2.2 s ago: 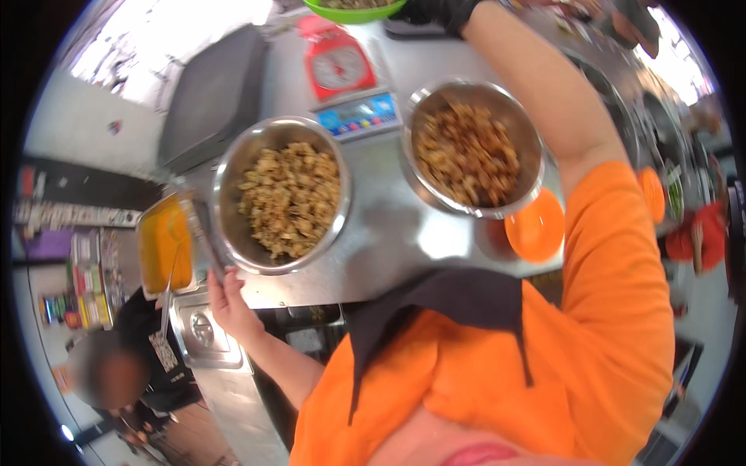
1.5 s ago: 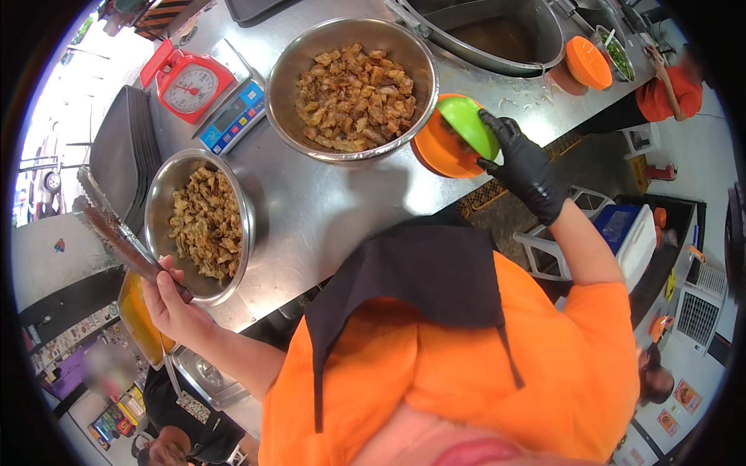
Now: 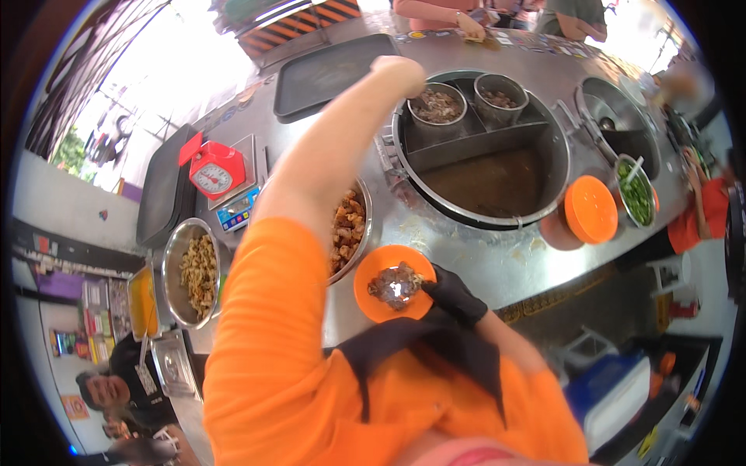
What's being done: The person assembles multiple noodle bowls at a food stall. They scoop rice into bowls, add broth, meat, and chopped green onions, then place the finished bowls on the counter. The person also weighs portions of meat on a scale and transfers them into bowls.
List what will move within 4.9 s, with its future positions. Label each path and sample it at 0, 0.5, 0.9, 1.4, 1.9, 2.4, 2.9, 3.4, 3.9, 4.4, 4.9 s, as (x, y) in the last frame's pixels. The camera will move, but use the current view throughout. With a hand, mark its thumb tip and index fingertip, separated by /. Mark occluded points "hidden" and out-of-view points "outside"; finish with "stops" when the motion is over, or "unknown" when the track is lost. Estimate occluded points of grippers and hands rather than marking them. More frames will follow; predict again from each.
metal meat tongs: (417, 99) (398, 116) hidden hidden hidden hidden hidden hidden hidden hidden hidden
orange serving bowl: (394, 285) (437, 261) (287, 288) (155, 308) (159, 284) (154, 283) (151, 291) (155, 277) (153, 279) (149, 288) (155, 298)
long metal soup ladle: (145, 344) (145, 344) (143, 333) (141, 324) (151, 335) (123, 330) (123, 326) (143, 325) (123, 329) (124, 330) (149, 333)
portion of dark meat pieces: (395, 285) (439, 261) (299, 287) (163, 306) (167, 284) (161, 283) (156, 298) hidden hidden hidden hidden
left hand: (403, 94)/(401, 91) (385, 116)/(371, 90) (148, 343)/(146, 343) (139, 347)/(139, 346) (154, 350)/(153, 348) (125, 357)/(123, 353) (128, 358)/(121, 351) (146, 346)/(145, 344) (126, 356)/(124, 353) (127, 359)/(124, 354) (152, 336)/(148, 341)
right hand: (423, 282)/(416, 268) (475, 251)/(460, 236) (331, 265)/(302, 248) (154, 285)/(157, 277) (157, 260)/(164, 269) (151, 259)/(157, 269) (146, 265)/(152, 274) (151, 251)/(157, 260) (148, 254)/(155, 264) (146, 264)/(153, 272) (148, 278)/(155, 280)

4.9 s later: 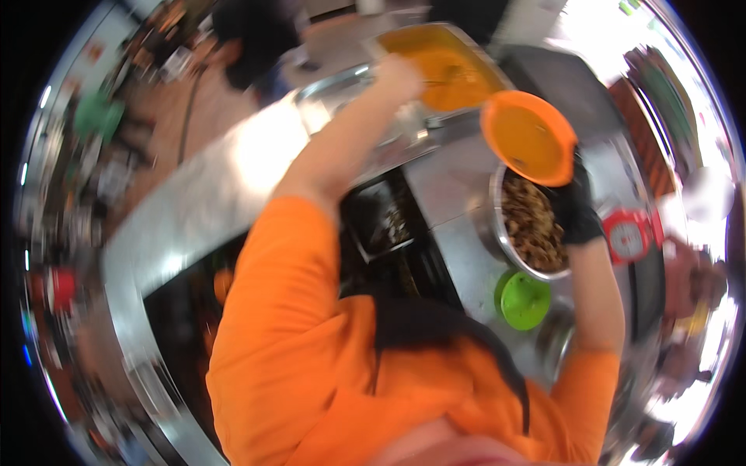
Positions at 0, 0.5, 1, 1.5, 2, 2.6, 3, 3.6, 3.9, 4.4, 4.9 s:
orange serving bowl: (529, 137) (386, 260) (276, 352) (246, 356) (240, 354) (243, 354) (232, 358) (226, 360) (225, 359) (228, 370) (236, 364)
metal vegetable tongs: hidden hidden hidden hidden (213, 388) hidden hidden hidden hidden (223, 391) (244, 405)
leafy greens with white strips: hidden hidden hidden hidden hidden hidden hidden hidden hidden (222, 379) (239, 367)
left hand: (422, 81)/(405, 68) (304, 362)/(291, 357) (226, 406)/(225, 405) (225, 394)/(222, 393) (213, 389)/(210, 386) (211, 382)/(211, 381) (210, 398)/(208, 398) (210, 407)/(206, 406) (208, 417)/(205, 415) (227, 405)/(223, 401) (245, 412)/(245, 413)
right hand: (567, 145)/(548, 139) (421, 246)/(399, 240) (273, 339)/(273, 336) (244, 344)/(246, 341) (236, 341)/(239, 339) (240, 338)/(243, 336) (227, 344)/(231, 342) (221, 345)/(224, 344) (221, 346)/(223, 345) (224, 357)/(225, 355) (232, 351)/(234, 349)

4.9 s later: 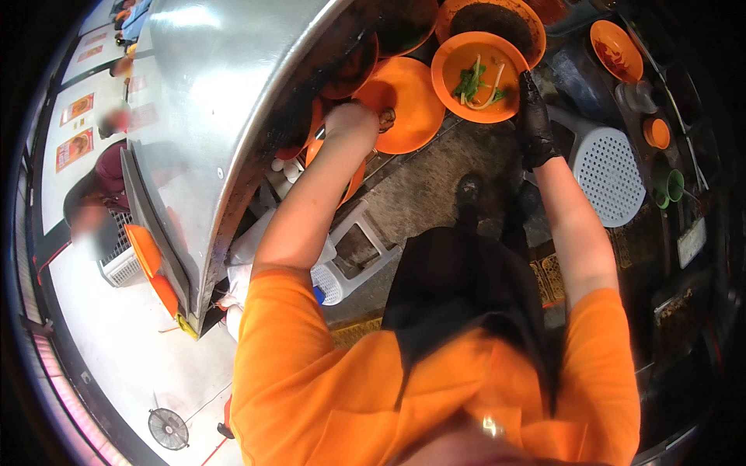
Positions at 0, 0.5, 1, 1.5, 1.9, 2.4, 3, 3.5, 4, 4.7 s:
orange serving bowl: (480, 77) (488, 96) (457, 93) (471, 99) (472, 105) (454, 100) (437, 94) (423, 82) (427, 83) (570, 153)
metal vegetable tongs: (379, 119) (369, 104) (405, 106) (368, 115) (377, 111) (395, 107) hidden hidden hidden (321, 48)
leafy greens with white strips: (477, 86) (479, 101) (449, 101) (466, 107) (464, 112) (448, 108) (435, 102) (421, 91) (425, 93) (548, 160)
left hand: (362, 129)/(357, 124) (340, 116)/(338, 111) (371, 133)/(372, 109) (348, 119)/(345, 118) (356, 108)/(355, 110) (355, 127)/(356, 107) (320, 85)/(314, 79) (315, 107)/(309, 94) (326, 91)/(322, 84) (329, 53)/(308, 45)
right hand: (524, 73)/(511, 67) (522, 89)/(508, 88) (490, 84)/(477, 81) (507, 91)/(494, 90) (506, 98)/(496, 94) (485, 89)/(475, 88) (471, 81)/(463, 76) (459, 68)/(451, 62) (465, 69)/(457, 64) (586, 162)/(575, 154)

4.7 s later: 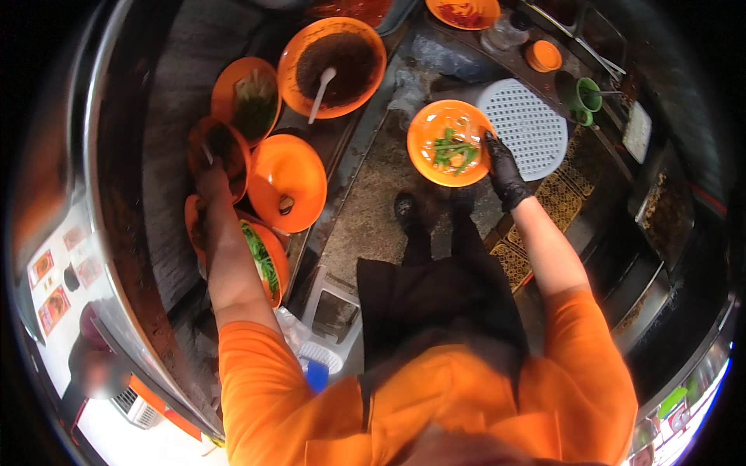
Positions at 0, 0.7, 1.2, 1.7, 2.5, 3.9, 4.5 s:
orange serving bowl: (451, 143) (534, 131) (533, 113) (533, 113) (533, 113) (533, 137) (578, 229)
white plastic spoon: (322, 92) (326, 84) (348, 53) (339, 85) (368, 69) (329, 93) (329, 93)
small orange sauce cup: (543, 55) (543, 55) (541, 61) (570, 52) (404, 37) (541, 203) (546, 378)
leafy greens with white strips: (452, 151) (514, 149) (518, 149) (518, 149) hidden (508, 149) (544, 193)
left hand: (217, 156)/(198, 157) (313, 112)/(304, 110) (326, 79)/(331, 68) (327, 104)/(330, 107) (369, 77)/(370, 77) (486, 171)/(480, 155) (517, 183)/(530, 165)
right hand: (487, 133)/(475, 131) (544, 121)/(550, 112) (551, 60)/(552, 53) (574, 62)/(577, 47) (415, 41)/(413, 29) (536, 217)/(537, 192) (530, 376)/(543, 361)

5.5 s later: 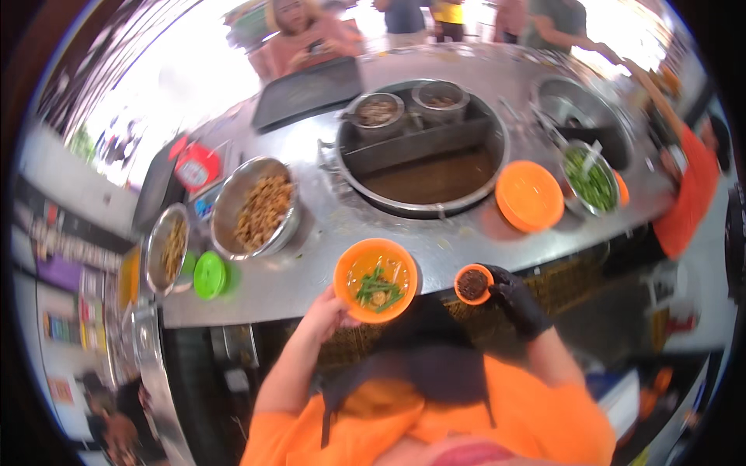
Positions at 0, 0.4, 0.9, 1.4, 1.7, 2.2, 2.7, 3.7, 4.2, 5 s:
orange serving bowl: (375, 280) (353, 249) (341, 248) (351, 237) (353, 247) (342, 249) (344, 248) (328, 250) (296, 89) (335, 91)
small orange sauce cup: (473, 284) (437, 257) (424, 249) (424, 249) (424, 249) (424, 249) (424, 249) (415, 247) (409, 259) (418, 264)
leafy greens with white strips: (378, 289) (356, 259) (341, 258) (352, 244) (354, 257) (350, 259) (353, 258) (328, 261) (297, 95) (339, 94)
left hand: (350, 303)/(353, 282) (341, 277)/(341, 262) (319, 264)/(328, 256) (331, 237)/(341, 243) (331, 259)/(338, 256) (329, 266)/(339, 256) (330, 268)/(341, 256) (296, 262)/(311, 254) (269, 111)/(281, 112) (319, 104)/(316, 108)
right hand: (490, 288)/(479, 267) (452, 263)/(442, 248) (507, 279)/(516, 266) outside outside (510, 430)/(526, 437) (471, 405)/(509, 412) (419, 275)/(409, 232) (418, 268)/(410, 243) (423, 265)/(409, 244)

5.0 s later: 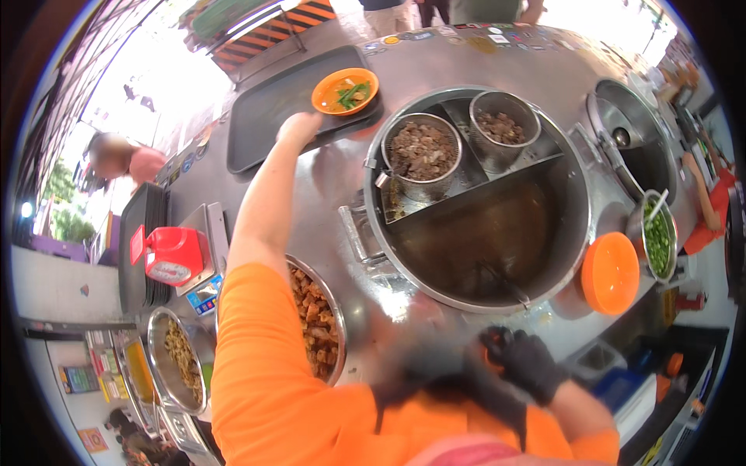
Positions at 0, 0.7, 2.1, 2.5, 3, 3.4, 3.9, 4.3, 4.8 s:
small orange sauce cup: (493, 354) (498, 322) (280, 146) (289, 151) stops
small orange soup bowl: (667, 216) (667, 216) (667, 216) (667, 216) (657, 218) (657, 220) (667, 214) (692, 246) (601, 319)
hooked metal broth ladle: (511, 289) (511, 289) (511, 289) (511, 289) (511, 289) (511, 289) (511, 289) (502, 284) (498, 200)
left hand: (318, 123)/(314, 129) (360, 165)/(367, 161) (264, 146)/(270, 150) (271, 237)/(270, 239) (457, 400)/(457, 394) (459, 390)/(455, 380) (474, 346)/(479, 328) (493, 278)/(503, 274) (504, 220)/(499, 215)
right hand: (503, 362)/(486, 340) (505, 343)/(493, 291) (617, 339)/(625, 323) (670, 232)/(668, 241) (663, 223)/(666, 219) (666, 223)/(665, 221) (677, 210)/(678, 203) (693, 263)/(690, 255) (610, 339)/(601, 317)

